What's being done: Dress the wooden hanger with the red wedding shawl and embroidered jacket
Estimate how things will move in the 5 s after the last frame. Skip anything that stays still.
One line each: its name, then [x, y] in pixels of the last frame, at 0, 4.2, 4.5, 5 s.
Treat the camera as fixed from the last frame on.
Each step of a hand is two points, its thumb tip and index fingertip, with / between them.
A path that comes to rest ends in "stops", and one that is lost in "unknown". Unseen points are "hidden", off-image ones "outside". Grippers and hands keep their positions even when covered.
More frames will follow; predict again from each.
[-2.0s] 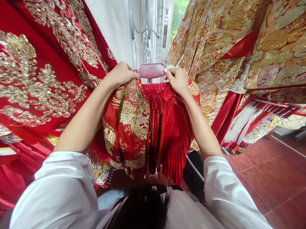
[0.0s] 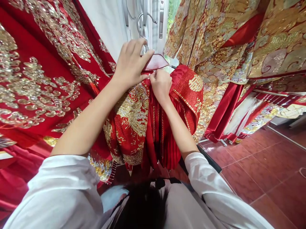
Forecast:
red gold-embroidered jacket: [128, 124] [126, 94] [131, 95] [144, 91]
left hand: [153, 80]/[154, 48] [173, 50]/[171, 47] [181, 50]/[186, 48] unknown
right hand: [150, 72]/[152, 77] [225, 57]/[214, 60] [220, 77]/[219, 78] [188, 107]/[177, 91]

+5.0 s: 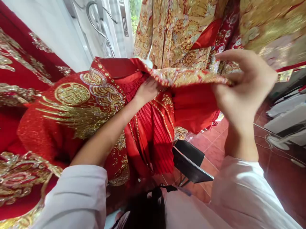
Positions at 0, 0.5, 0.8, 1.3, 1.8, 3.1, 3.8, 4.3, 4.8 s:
red gold-embroidered jacket: [120, 105] [124, 119] [127, 124] [126, 122] [126, 119] [128, 119] [119, 117] [127, 115] [128, 112]
right hand: [175, 116]/[160, 99] [151, 106]/[143, 83] [139, 72]/[140, 78] [145, 76]/[147, 79] [148, 73]/[152, 79] [150, 152]/[142, 156] [153, 136]/[157, 133] [137, 143]/[139, 146] [151, 158]/[152, 156]

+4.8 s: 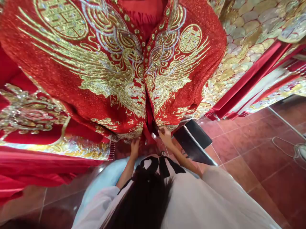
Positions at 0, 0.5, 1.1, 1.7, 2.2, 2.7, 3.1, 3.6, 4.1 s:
red gold-embroidered jacket: [143, 76] [147, 79] [147, 82] [148, 87] [147, 86] [148, 84] [149, 83] [150, 82] [150, 81]
left hand: [140, 137]/[141, 138] [144, 138]/[142, 135] [151, 135]/[149, 134] [152, 136]/[150, 135] [153, 139]/[149, 136] [151, 137]/[149, 137] [151, 136]/[149, 135] [152, 137]/[152, 140] [153, 136]/[152, 143]
right hand: [159, 131]/[160, 129] [165, 134]/[166, 132] [156, 136]/[158, 132] [155, 137]/[158, 131] [154, 137]/[157, 134] [154, 138]/[155, 139] [151, 137]/[152, 139] stops

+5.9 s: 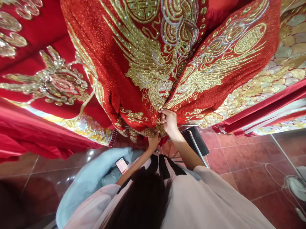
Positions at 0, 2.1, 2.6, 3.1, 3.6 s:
red gold-embroidered jacket: [170, 80] [168, 72] [172, 73] [178, 74] [179, 78]
right hand: [161, 110]/[162, 113] [195, 49]/[198, 59] [271, 15]/[243, 36] unknown

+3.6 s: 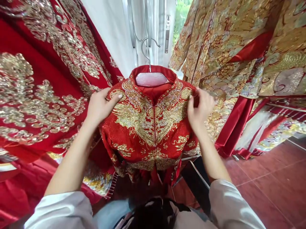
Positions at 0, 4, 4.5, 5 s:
red gold-embroidered jacket: [153, 121] [247, 147] [232, 178] [219, 205]
right hand: [188, 96]/[189, 93] [284, 119]/[283, 128] unknown

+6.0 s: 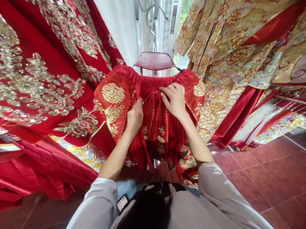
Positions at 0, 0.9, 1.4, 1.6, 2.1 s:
red gold-embroidered jacket: [187, 167] [190, 169] [191, 174] [190, 173] [188, 176]
left hand: [139, 105]/[141, 99] [158, 110]/[158, 108] [152, 114]/[154, 111] [149, 111]/[150, 111] [152, 114]/[152, 115]
right hand: [162, 93]/[158, 89] [171, 110]/[170, 110] [157, 158]/[159, 148] [169, 177]/[152, 169] [159, 116]/[155, 120]

